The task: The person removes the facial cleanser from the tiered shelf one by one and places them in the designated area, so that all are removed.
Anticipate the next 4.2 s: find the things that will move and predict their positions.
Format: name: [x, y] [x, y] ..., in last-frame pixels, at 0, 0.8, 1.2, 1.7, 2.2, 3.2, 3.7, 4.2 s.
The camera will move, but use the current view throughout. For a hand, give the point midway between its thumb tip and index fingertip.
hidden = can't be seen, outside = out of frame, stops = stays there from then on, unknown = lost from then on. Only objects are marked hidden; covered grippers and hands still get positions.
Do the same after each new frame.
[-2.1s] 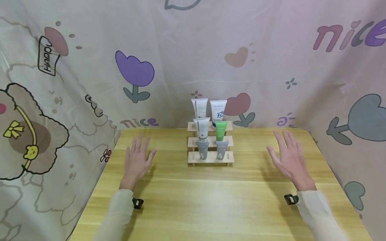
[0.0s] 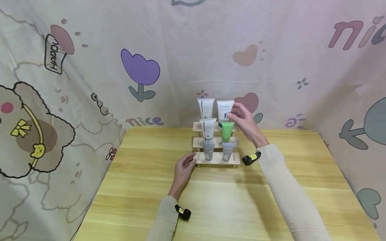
white cleanser tube with blue band: [224, 114] [234, 110] [246, 113] [256, 121] [257, 130] [250, 142] [249, 145] [250, 146]
right hand: [225, 110] [235, 106] [249, 105] [261, 112] [261, 121] [252, 132] [249, 135] [251, 137]

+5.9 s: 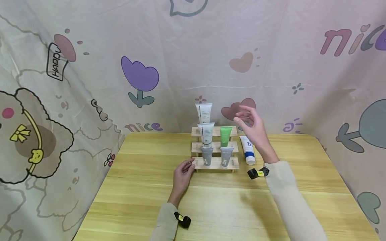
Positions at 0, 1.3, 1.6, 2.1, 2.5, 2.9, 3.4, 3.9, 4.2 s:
white cleanser tube with dark green cap: [204, 116] [204, 117] [204, 117] [205, 117] [207, 111] [215, 102] [240, 95] [256, 110] [260, 123]
right hand: [235, 112] [203, 108] [202, 110] [203, 111] [207, 106] [217, 96] [244, 85] [263, 98] [263, 109]

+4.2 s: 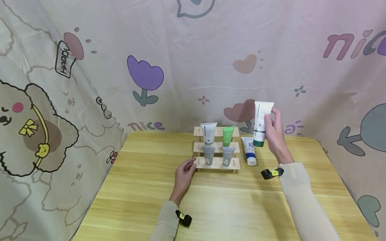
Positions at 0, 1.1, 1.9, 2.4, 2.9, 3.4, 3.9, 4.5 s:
white cleanser tube with dark green cap: [262, 124] [266, 141] [269, 144] [267, 149] [269, 150] stops
right hand: [265, 110] [268, 134] [270, 141] [267, 145] [271, 147] [275, 143] [264, 132] [241, 131]

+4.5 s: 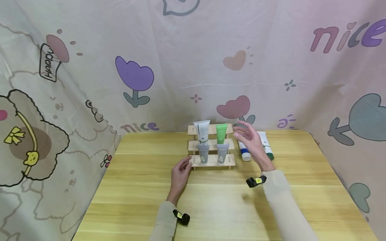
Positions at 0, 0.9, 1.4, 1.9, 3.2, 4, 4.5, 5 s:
green cleanser tube: [221, 135] [221, 134] [222, 134] [231, 129] [269, 138] [278, 140] [282, 143] [283, 145]
right hand: [234, 128] [219, 133] [221, 133] [230, 128] [270, 133] [281, 134] [284, 138] [284, 140]

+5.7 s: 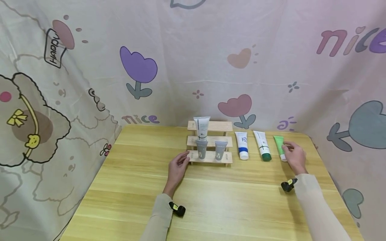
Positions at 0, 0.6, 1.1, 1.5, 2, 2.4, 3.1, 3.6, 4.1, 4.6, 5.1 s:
white cleanser tube with dark green cap: [201, 130] [201, 130] [201, 130] [201, 130] [201, 130] [201, 130] [201, 131] [206, 124] [220, 114] [236, 114] [246, 127]
right hand: [283, 144] [281, 133] [268, 126] [248, 122] [221, 121] [207, 120] [201, 129] [205, 120] [219, 109] [236, 106] [249, 119]

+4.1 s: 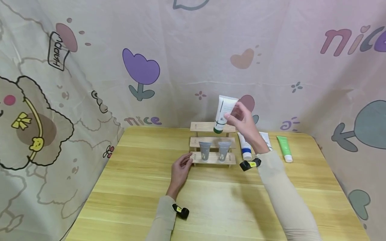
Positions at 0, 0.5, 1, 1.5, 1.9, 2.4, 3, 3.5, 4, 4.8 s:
white cleanser tube with dark green cap: [224, 114] [240, 114] [249, 128] [257, 145] [259, 161] [257, 174] [254, 179] [252, 181] stops
right hand: [223, 110] [239, 107] [253, 119] [261, 137] [263, 152] [261, 164] [256, 169] [252, 170] [254, 171] [251, 165]

